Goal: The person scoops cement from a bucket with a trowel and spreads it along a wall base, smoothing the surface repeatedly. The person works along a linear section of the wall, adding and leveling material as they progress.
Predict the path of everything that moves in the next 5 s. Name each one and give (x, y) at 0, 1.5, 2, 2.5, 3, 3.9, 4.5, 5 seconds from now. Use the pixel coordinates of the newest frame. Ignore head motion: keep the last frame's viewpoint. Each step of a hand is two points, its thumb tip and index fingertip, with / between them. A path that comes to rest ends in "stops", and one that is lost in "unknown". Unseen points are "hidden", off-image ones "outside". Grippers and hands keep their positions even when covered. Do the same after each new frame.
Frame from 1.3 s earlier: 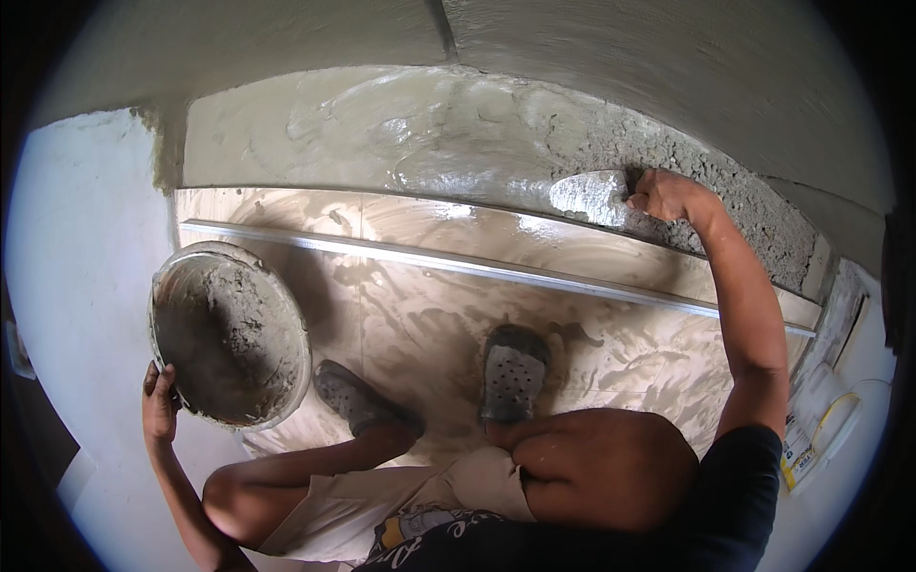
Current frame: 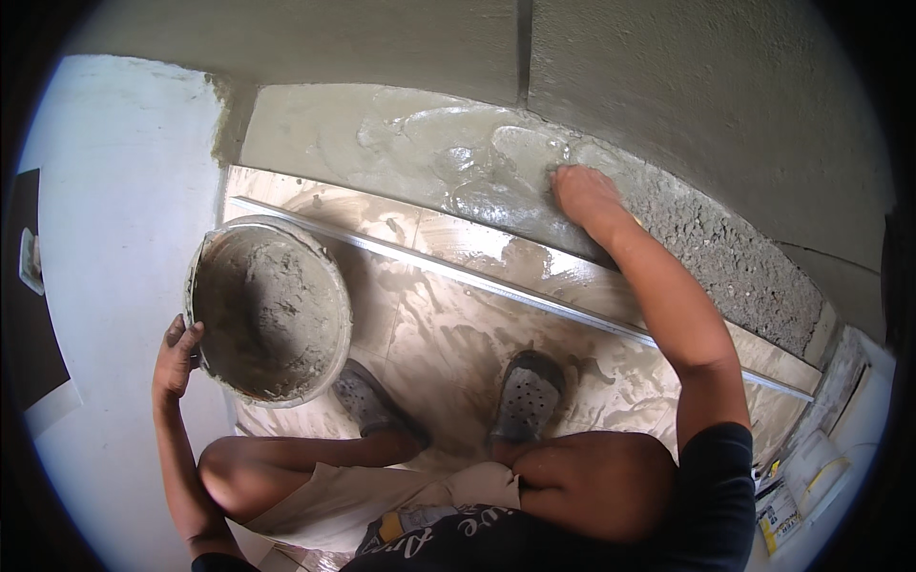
cement-coated grey bucket: (268, 310) (265, 310) (269, 307) (270, 309) (272, 309) (268, 308) (288, 250) (299, 241)
wooden-handled trowel: (551, 164) (594, 172) (590, 169) (607, 207) (621, 218) stops
left hand: (196, 325)/(199, 315) (193, 323)/(193, 314) (196, 320)/(200, 311) (198, 322)/(204, 313) (200, 323)/(204, 321) (197, 322)/(203, 321) (185, 301)/(179, 289) (197, 292)/(189, 277)
right hand: (562, 184)/(563, 189) (600, 189)/(615, 197) (604, 191)/(617, 192) (624, 218)/(637, 216) (536, 184)/(532, 179) (547, 171)/(542, 163) (708, 389)/(715, 381) (712, 419)/(731, 410)

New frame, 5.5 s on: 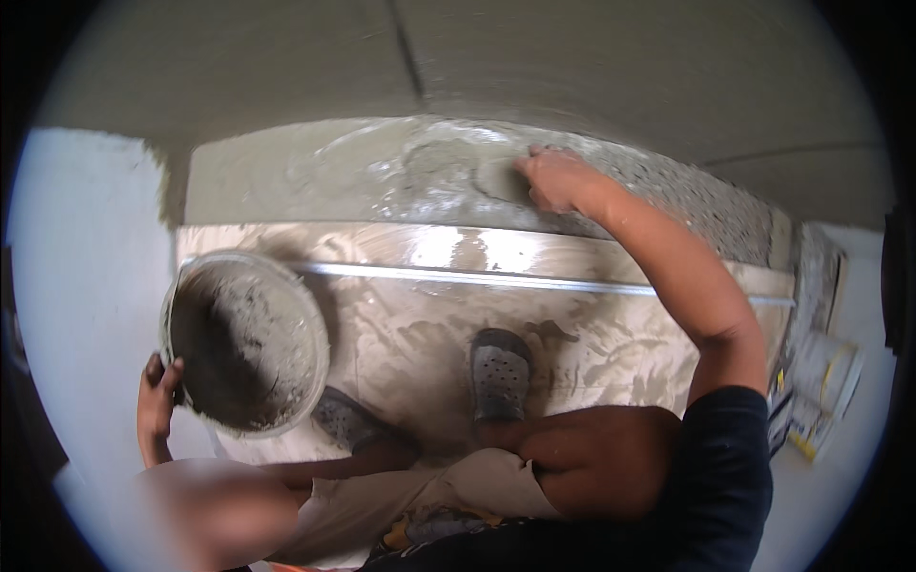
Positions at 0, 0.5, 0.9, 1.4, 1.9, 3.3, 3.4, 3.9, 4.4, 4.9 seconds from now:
wooden-handled trowel: (515, 177) (537, 184) (495, 186) (495, 188) (451, 190) (556, 172) (556, 172) (556, 172) (556, 172) (570, 191)
left hand: (177, 359)/(164, 349) (185, 372)/(186, 373) (186, 368)/(186, 367) (184, 371)/(186, 371) (185, 377)/(184, 373) (186, 379)/(189, 375) (187, 379)/(190, 374) (180, 368)/(181, 363) (176, 361)/(169, 355) (170, 359)/(158, 349)
right hand: (547, 197)/(533, 173) (579, 197)/(570, 184) (524, 195)/(527, 183) (502, 196)/(513, 211) (474, 199)/(484, 195) (479, 164)/(479, 164) (476, 165)/(477, 164) (521, 172)/(527, 175) (786, 406)/(788, 420) (603, 231)/(603, 224)

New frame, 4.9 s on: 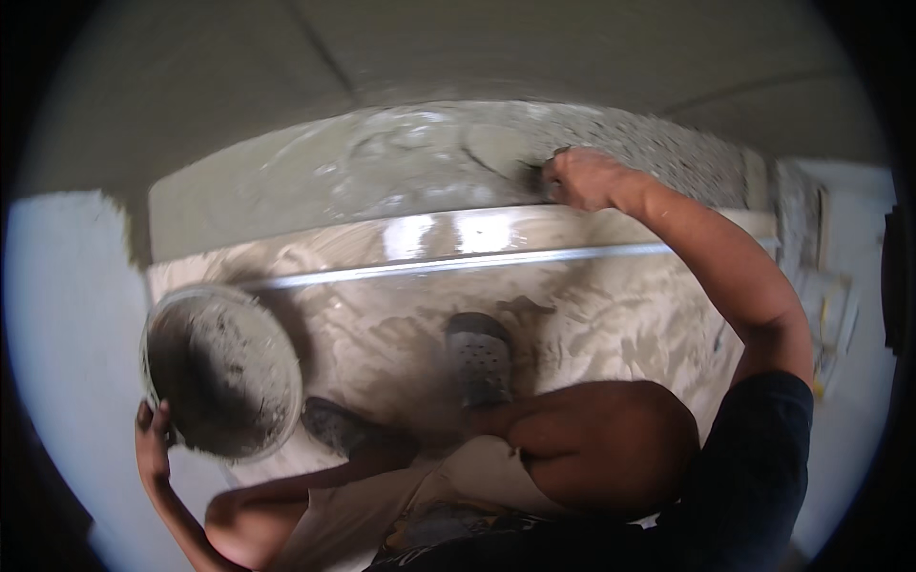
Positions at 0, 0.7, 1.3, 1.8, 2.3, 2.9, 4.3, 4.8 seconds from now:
wooden-handled trowel: (518, 157) (468, 145) (391, 143) (425, 153) (405, 156) (421, 145) (424, 184) (373, 151)
left hand: (160, 407)/(149, 398) (171, 415)/(173, 413) (174, 415)/(176, 413) (172, 416)/(175, 413) (174, 416)/(178, 415) (172, 418)/(164, 415) (167, 424)/(157, 422) (172, 417)/(176, 419)
right hand: (557, 194)/(556, 186) (501, 164)/(506, 152) (406, 153)/(413, 152) (431, 155)/(445, 159) (418, 161)/(434, 161) (428, 153)/(435, 151) (437, 193)/(455, 194) (390, 155)/(400, 149)

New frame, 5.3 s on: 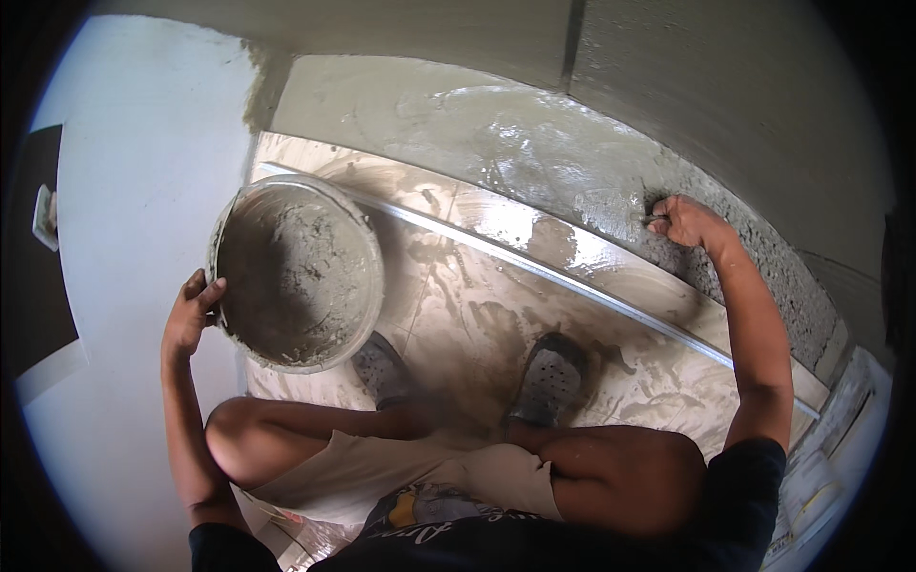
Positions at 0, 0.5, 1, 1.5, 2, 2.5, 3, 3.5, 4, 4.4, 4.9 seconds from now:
cement-coated grey bucket: (296, 273) (295, 272) (289, 272) (283, 273) (283, 274) (287, 281) (300, 294) (309, 287) (334, 296) (466, 392) (534, 470)
wooden-handled trowel: (627, 212) (580, 175) (608, 180) (666, 222) (607, 187) (548, 171) (646, 230) (497, 131) (678, 208) (785, 313) (562, 369)
left hand: (223, 277)/(226, 279) (218, 277)/(222, 279) (214, 278)/(204, 269) (209, 279)/(202, 269) (212, 281)/(212, 272) (211, 287)/(212, 279) (223, 310)/(224, 310) (242, 320)/(248, 323) (293, 326)/(294, 332) (403, 395)/(402, 389) (495, 470)/(489, 463)
right hand: (654, 226)/(662, 217) (606, 186)/(617, 189) (621, 202)/(634, 202) (689, 236)/(696, 242) (618, 201)/(628, 202) (577, 182)/(589, 188) (667, 243)/(677, 243) (516, 140)/(537, 147) (710, 245)/(720, 242) (804, 394)/(814, 359) (611, 403)/(602, 378)

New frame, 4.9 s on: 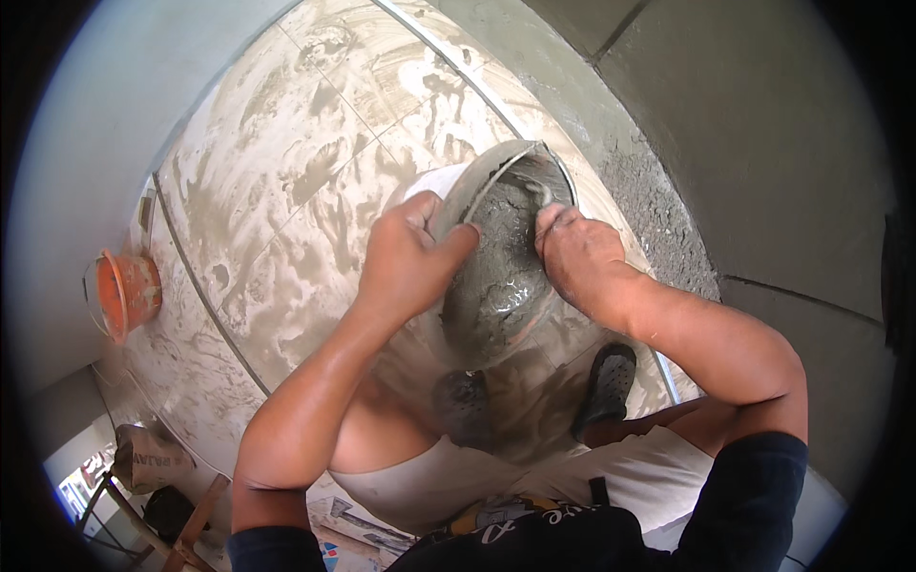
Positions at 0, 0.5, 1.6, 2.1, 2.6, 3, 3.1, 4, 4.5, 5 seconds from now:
cement-coated grey bucket: (501, 250) (483, 253) (473, 259) (467, 242) (518, 252) (518, 240) (515, 231) (443, 247) (391, 237) (385, 233)
wooden-handled trowel: (532, 200) (495, 309) (477, 250) (479, 293) (523, 274) (492, 290) (508, 287) (639, 234) (644, 251) (643, 230)
left hand: (465, 231)/(452, 234) (432, 214)/(419, 220) (430, 211)/(406, 202) (407, 182)/(363, 176) (494, 196)/(444, 191) (485, 173)/(457, 192) (471, 168)/(440, 180) (363, 205)/(351, 215) (307, 220)/(305, 211) (315, 202)/(307, 188)
right hand: (563, 250)/(561, 225) (488, 324)/(489, 322) (511, 249)/(509, 244) (527, 327)/(530, 309) (550, 276)/(556, 266) (519, 310)/(514, 295) (535, 312)/(527, 298) (651, 266)/(653, 248) (649, 277)/(648, 271) (647, 260)/(644, 260)

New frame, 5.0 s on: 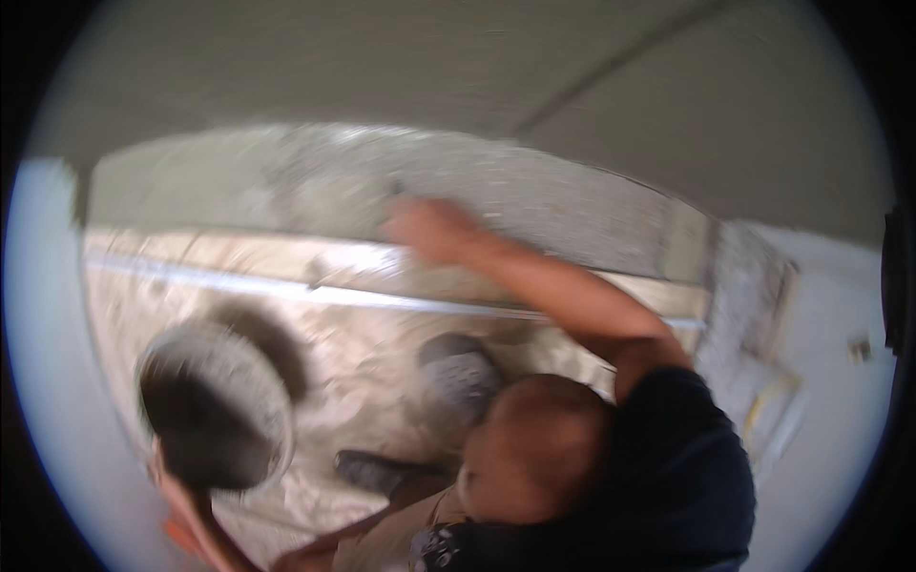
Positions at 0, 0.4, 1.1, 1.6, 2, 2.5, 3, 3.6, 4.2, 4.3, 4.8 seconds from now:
wooden-handled trowel: (365, 207) (383, 198) (362, 209) (378, 201) (411, 173) (337, 185) (338, 219) (338, 156) (390, 174) (373, 165) (353, 204)
right hand: (397, 230)/(406, 225) (409, 201)/(422, 199) (379, 213)/(392, 203) (390, 189)/(416, 191) (439, 182)/(454, 177) (357, 192)/(373, 182) (375, 233)/(389, 227) (356, 162)/(373, 160) (415, 184)/(429, 177) (393, 173)/(409, 166) (368, 201)/(389, 190)

